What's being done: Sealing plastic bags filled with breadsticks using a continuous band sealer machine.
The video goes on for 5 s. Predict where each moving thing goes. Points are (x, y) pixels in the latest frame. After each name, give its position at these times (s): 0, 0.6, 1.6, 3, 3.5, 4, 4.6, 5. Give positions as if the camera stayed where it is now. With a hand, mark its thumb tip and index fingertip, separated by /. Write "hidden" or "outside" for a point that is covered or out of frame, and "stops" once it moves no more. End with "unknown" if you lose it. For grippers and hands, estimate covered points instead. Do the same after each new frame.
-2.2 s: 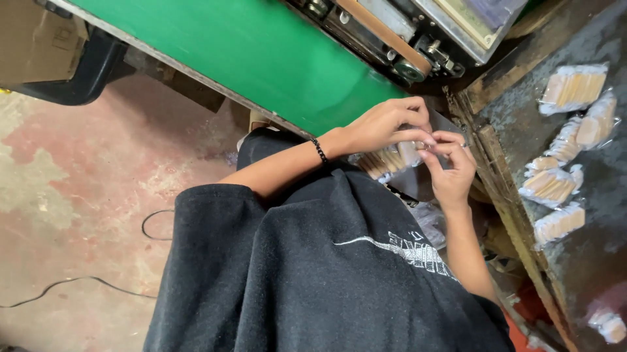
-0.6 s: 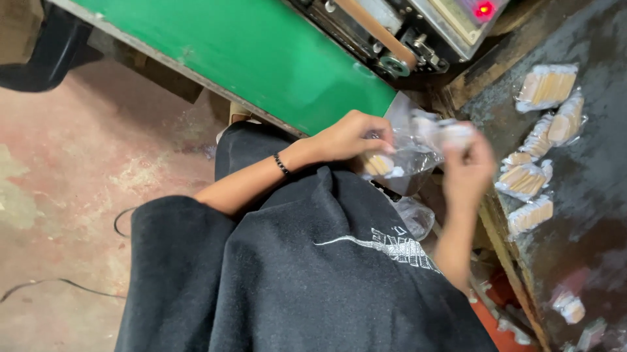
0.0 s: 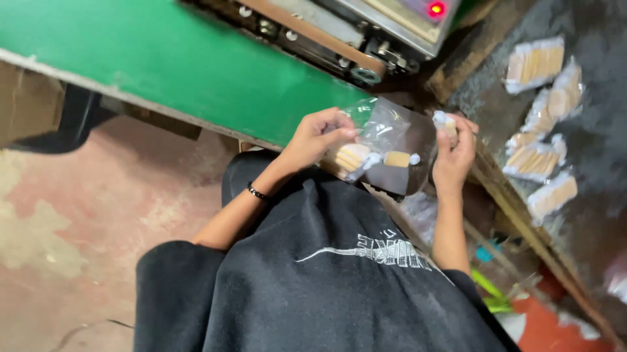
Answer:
clear bag of breadsticks: (357, 154) (342, 189) (356, 295) (382, 167) (404, 169) (394, 170) (411, 174) (417, 173)
small white-tipped stick bundle: (446, 125) (473, 208) (407, 285) (423, 151) hidden hidden hidden hidden
small white-tipped stick bundle: (558, 148) (558, 148) (558, 148) (558, 148) (558, 148) (558, 148) (541, 156) (580, 126)
left hand: (357, 133)/(356, 131) (343, 171)/(341, 170) (355, 289)/(350, 288) (393, 157)/(391, 151) (404, 165)/(405, 149) (398, 151)/(399, 140) (412, 161)/(408, 155) (423, 157)/(419, 155)
right hand: (441, 130)/(449, 119) (473, 211)/(474, 201) (405, 287)/(412, 281) (417, 160)/(428, 143) (422, 173)/(415, 166) (403, 159)/(398, 163) (537, 162)/(546, 158) (587, 142)/(597, 142)

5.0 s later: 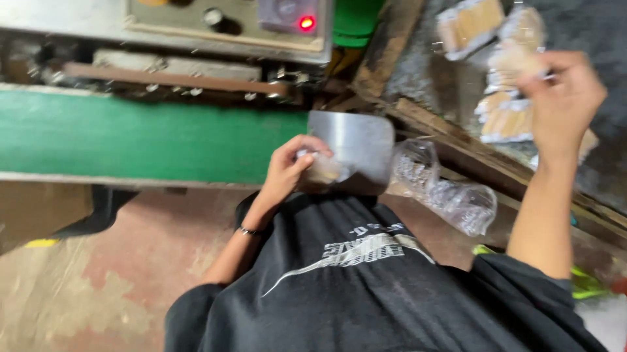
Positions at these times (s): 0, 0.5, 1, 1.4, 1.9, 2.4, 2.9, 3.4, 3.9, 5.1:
clear bag of breadsticks: (323, 170) (315, 173) (306, 176) (317, 174) (313, 155) (302, 137) (263, 131) (224, 127) stops
clear bag of breadsticks: (470, 24) (470, 24) (470, 24) (470, 24) (470, 24) (470, 24) (470, 24) (384, 141) (328, 160) (327, 154)
left hand: (316, 154)/(325, 151) (306, 147)/(319, 155) (296, 142)/(316, 139) (314, 144)/(315, 148) (296, 116)/(300, 117) (282, 109)/(282, 107) (243, 128)/(216, 111) (372, 157)/(356, 112) (317, 130)/(319, 123) (300, 118)/(303, 117)
right hand: (526, 77)/(533, 74) (313, 167)/(303, 171) (316, 189)/(312, 163) (324, 147)/(333, 138) (324, 115)/(321, 125) (317, 96)/(314, 103) (435, 53)/(438, 33) (420, 108)/(416, 126) (350, 136)/(348, 132) (347, 113)/(346, 122)

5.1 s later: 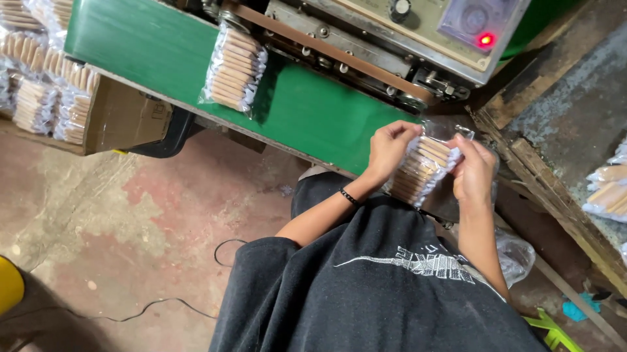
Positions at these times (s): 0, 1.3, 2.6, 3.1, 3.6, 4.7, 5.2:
clear bag of breadsticks: (235, 69) (235, 69) outside outside hidden hidden hidden
clear bag of breadsticks: (423, 168) (428, 158) (426, 149) (424, 153) (424, 160) (424, 138) (482, 151)
clear bag of breadsticks: (609, 196) (609, 196) (609, 196) (609, 196) (609, 196) (609, 196) outside
left hand: (419, 128)/(421, 128) (323, 93)/(327, 88) outside outside (418, 132)/(416, 131) (377, 114)/(372, 107) (419, 168)/(415, 150)
right hand: (459, 137)/(453, 144) (463, 127)/(463, 129) (470, 130)/(468, 134) (467, 134)/(466, 137) (456, 134)/(453, 136) (573, 172)/(587, 168) outside

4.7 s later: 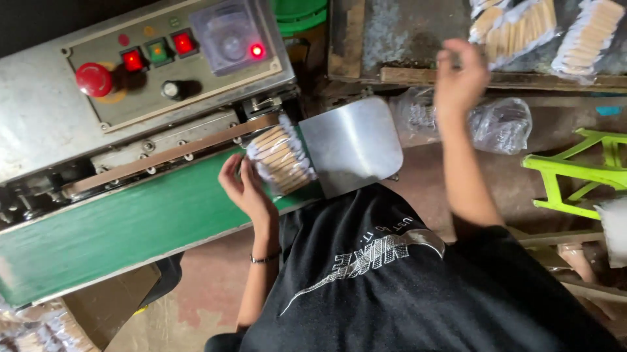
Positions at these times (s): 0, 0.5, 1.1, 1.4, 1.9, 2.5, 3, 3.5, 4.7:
clear bag of breadsticks: (281, 159) (287, 175) (232, 218) stops
clear bag of breadsticks: (519, 29) (548, 11) (398, 163) (393, 171) (380, 169) (377, 172) (381, 172) (378, 174) (330, 156)
left hand: (242, 163)/(235, 160) (285, 197)/(263, 194) (411, 177)/(401, 148) (403, 167)/(392, 145) (373, 145)/(383, 145) (385, 164)/(379, 141) (388, 174)/(373, 137) (384, 163)/(376, 142) (295, 139)/(300, 139)
right hand: (439, 57)/(444, 48) (548, 22)/(562, 6) (413, 164)/(407, 157) (402, 153)/(398, 150) (392, 165)/(393, 139) (391, 149)/(395, 149) (392, 148)/(399, 154) (390, 154)/(391, 155) (329, 115)/(328, 121)

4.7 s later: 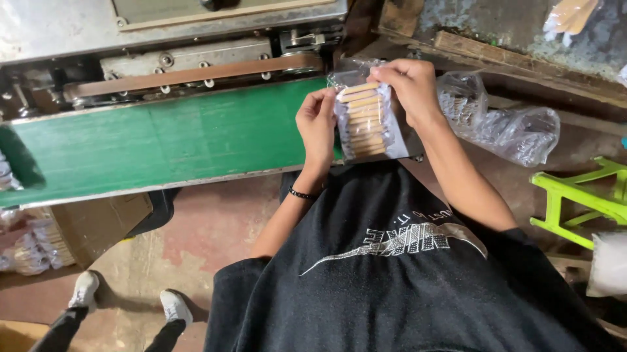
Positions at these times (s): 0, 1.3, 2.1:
clear bag of breadsticks: (365, 117) (295, 115) (295, 115)
clear bag of breadsticks: hidden outside (443, 154)
left hand: (330, 91)/(335, 92) (249, 154)/(231, 149) (435, 176)/(434, 110)
right hand: (374, 71)/(371, 78) (542, 23)/outside (510, 161)/(499, 162)

